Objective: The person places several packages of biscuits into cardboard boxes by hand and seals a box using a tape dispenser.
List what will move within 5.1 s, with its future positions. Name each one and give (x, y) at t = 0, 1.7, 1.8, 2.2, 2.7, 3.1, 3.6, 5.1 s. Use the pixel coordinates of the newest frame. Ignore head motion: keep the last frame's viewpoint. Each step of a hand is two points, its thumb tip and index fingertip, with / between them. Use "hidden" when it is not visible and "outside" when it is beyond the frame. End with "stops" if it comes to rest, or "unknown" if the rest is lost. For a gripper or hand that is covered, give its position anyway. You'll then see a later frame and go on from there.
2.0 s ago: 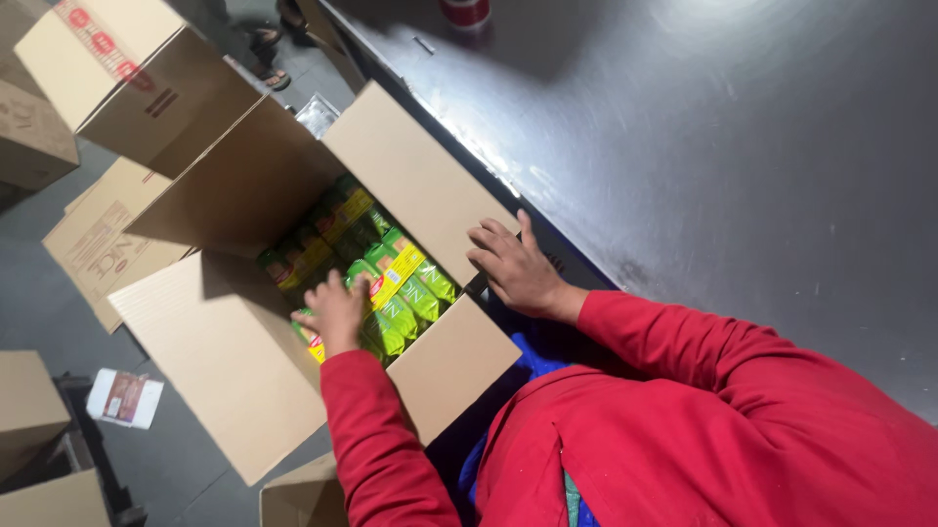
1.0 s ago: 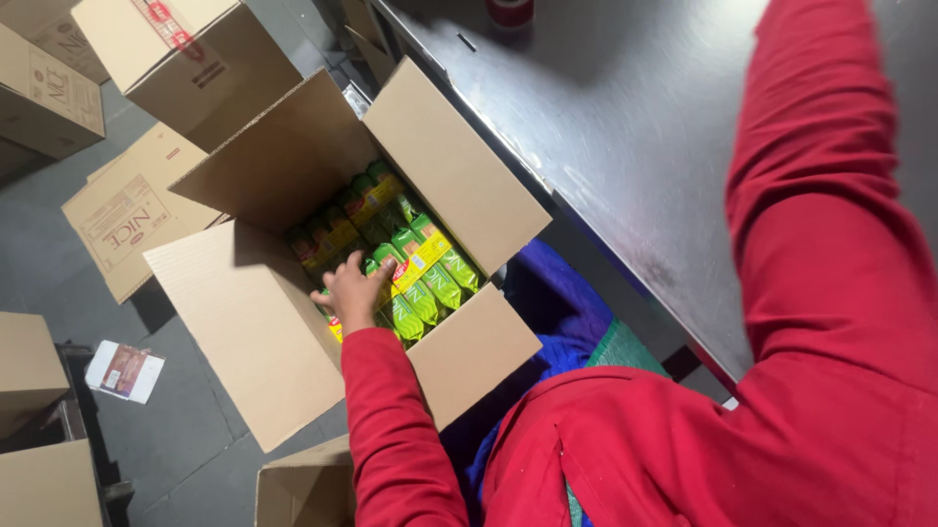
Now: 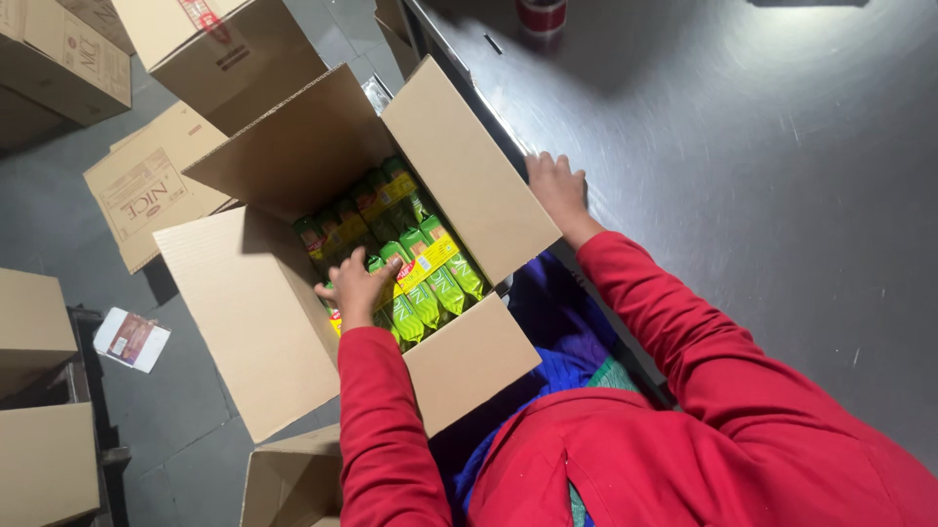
left hand: (399, 263)/(362, 250) (397, 257)/(362, 244) (396, 256)/(361, 244) (393, 254)/(357, 243) (397, 256)/(361, 244) (398, 258)/(362, 245) (398, 258)/(361, 243) (675, 175)/(678, 122)

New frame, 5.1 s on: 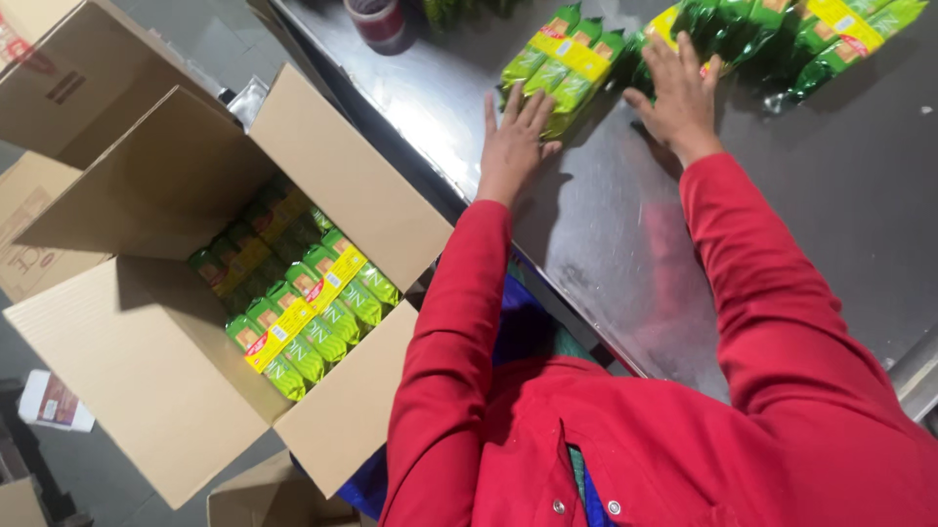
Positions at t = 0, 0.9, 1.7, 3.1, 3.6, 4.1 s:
green biscuit bundle with yellow band: (561, 66) (552, 182) (576, 193) (216, 268) (213, 264) (190, 282)
green biscuit bundle with yellow band: (674, 41) (658, 185) (663, 193) (252, 227) stops
double row of green biscuit packs: (469, 10) (469, 10) (469, 10) (469, 10) outside (521, 91)
left hand: (560, 150)/(551, 97) (551, 206)/(495, 154) (569, 219)/(526, 149) (285, 258)/(244, 235) (293, 256)/(276, 282) (259, 241)/(245, 239)
right hand: (625, 100)/(647, 53) (664, 185)/(670, 134) (661, 221)/(693, 158) (360, 203)/(341, 176) (396, 13)/outside (490, 171)/(489, 118)

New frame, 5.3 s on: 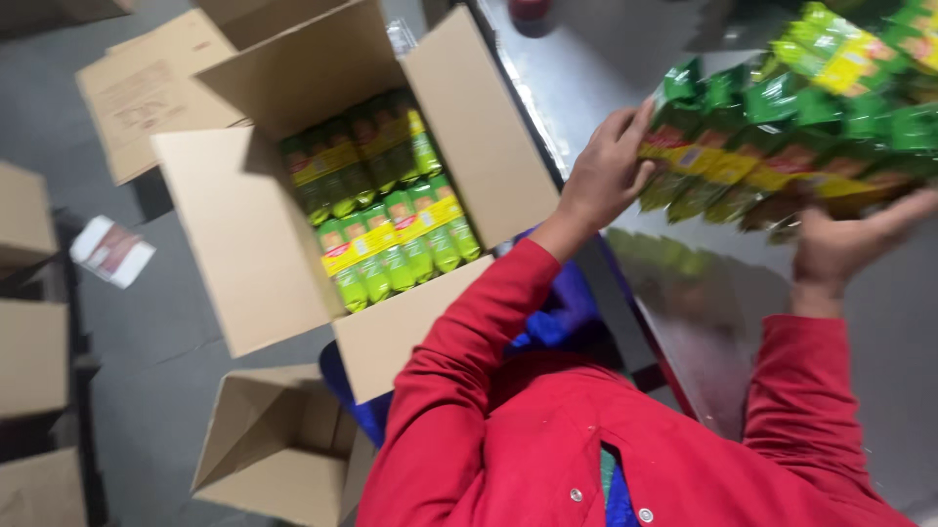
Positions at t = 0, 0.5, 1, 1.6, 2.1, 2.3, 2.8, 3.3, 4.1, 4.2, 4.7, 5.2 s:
double row of green biscuit packs: (784, 154) (393, 214) (392, 241) (392, 225) stops
green biscuit bundle with yellow band: (835, 48) (835, 48) (835, 48) (778, 95) (739, 174) (721, 188) (694, 191) (681, 156) (192, 156) (202, 147) (141, 179) (141, 179)
green biscuit bundle with yellow band: outside outside outside outside outside (793, 257) (777, 207) (834, 164) (353, 114) (350, 110) (351, 138) hidden
left hand: (654, 167)/(648, 95) (346, 259)/(317, 223) (440, 277)/(426, 239) (582, 228)/(594, 189) (708, 247)/(713, 198) (682, 235)/(695, 198) (671, 237)/(644, 198) (613, 212)/(586, 163) (346, 178)/(311, 142) (347, 180)/(320, 152) (310, 158)/(295, 144) (429, 333)/(427, 319)
right hand: (793, 197)/(906, 168) (452, 204)/(472, 156) (505, 252)/(492, 215) (763, 162)/(782, 135) (885, 221)/outside (776, 287)/(802, 238) (753, 213)/(821, 207) (756, 216)/(889, 194) (369, 180)/(363, 135) (363, 177)/(358, 129) (273, 78)/(257, 15) (337, 177)/(384, 169)

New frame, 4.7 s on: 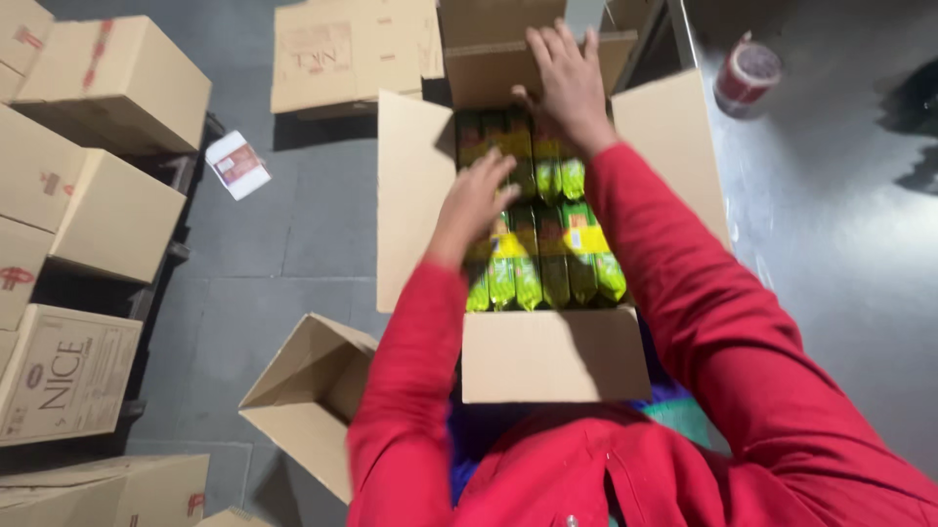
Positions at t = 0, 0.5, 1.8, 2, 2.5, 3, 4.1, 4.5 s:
cardboard box packed with biscuits: (542, 212) (544, 220) (556, 189) (538, 196) (541, 190) (545, 199) stops
red printed tape roll: (747, 76) (747, 76) (747, 76) (747, 76) (746, 71) (572, 166) (546, 206) (546, 206)
left hand: (513, 163)/(503, 145) (552, 363)/(555, 350) (532, 312)/(529, 242) (553, 307)/(544, 240) (559, 306)/(553, 232) (563, 301)/(556, 247) (574, 173)/(560, 174) (543, 187)/(533, 169)
right hand: (516, 83)/(534, 25) (521, 186)/(562, 194) (552, 248)/(585, 193) (528, 250)/(550, 199) (719, 68)/(742, 67) (593, 158)/(588, 164) (560, 222)/(563, 226) (558, 224)/(559, 223)

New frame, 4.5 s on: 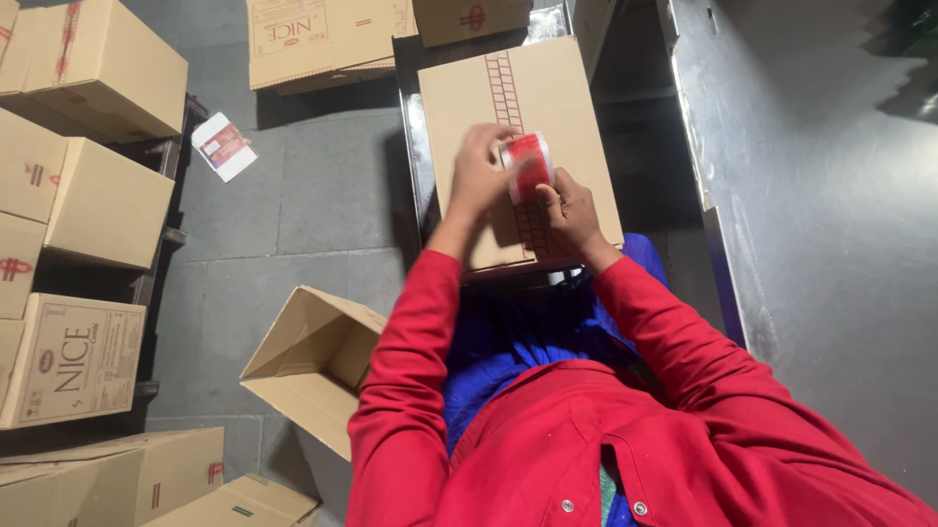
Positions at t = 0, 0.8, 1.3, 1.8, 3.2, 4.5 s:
cardboard box packed with biscuits: (517, 158) (517, 189) (512, 173) (527, 158) (536, 157) (536, 157)
red printed tape roll: (528, 167) (525, 25) (520, 51) (541, 149) (560, 306) (528, 311)
left hand: (521, 146)/(509, 127) (494, 70)/(477, 67) (443, 57)/(454, 32) (504, 278)/(522, 245) (555, 300)/(514, 283) (531, 299)/(529, 293)
right hand: (537, 184)/(539, 183) (513, 117)/(528, 99) (515, 110)/(520, 100) (549, 136)/(556, 137) (577, 308)/(581, 304) (536, 286)/(538, 282)

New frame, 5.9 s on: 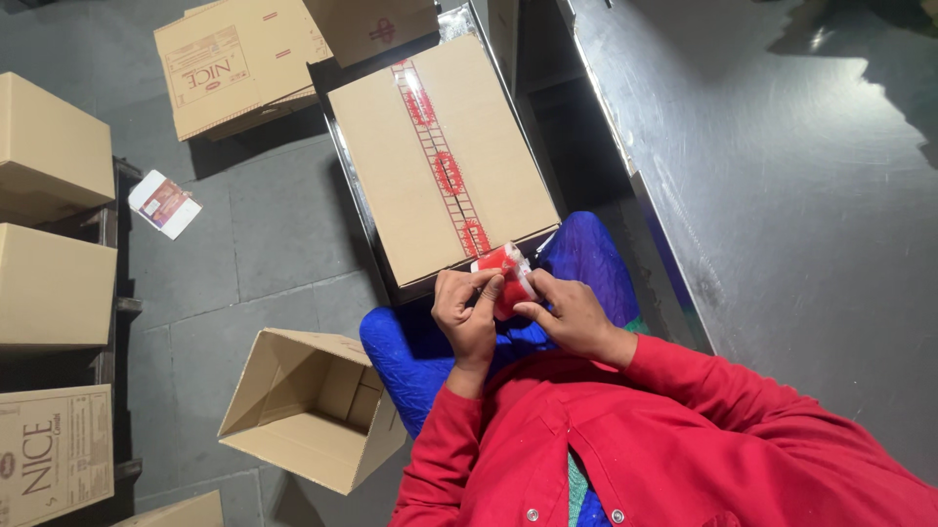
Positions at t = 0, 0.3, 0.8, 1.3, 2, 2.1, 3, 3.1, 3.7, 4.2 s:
cardboard box packed with biscuits: (441, 164) (441, 164) (440, 161) (462, 163) (486, 176) (488, 178) (259, 209) (257, 222) (241, 236) (241, 236)
red printed tape roll: (503, 281) (511, 265) (585, 176) (707, 111) (707, 111) (707, 111) hidden hidden hidden hidden
empty open cardboard box: (311, 405) (311, 405) (311, 405) (311, 405) (311, 405) (311, 405) (311, 405) (311, 405) (311, 405) (146, 375)
left hand: (502, 274)/(497, 271) (511, 267)/(505, 265) (481, 235)/(473, 208) (394, 297)/(420, 295) (430, 273)/(456, 252) (427, 270)/(450, 248) (226, 305)/(240, 283) (242, 305)/(255, 286) (334, 328)/(307, 337) (198, 355)/(187, 361)
right hand: (518, 307)/(530, 292) (528, 295)/(525, 276) (599, 218)/(598, 203) (599, 79)/(613, 49) (481, 51)/(478, 38) (485, 60)/(482, 42) (136, 98)/(123, 79) (144, 111)/(134, 97) (295, 209)/(286, 201) (390, 239)/(380, 227)

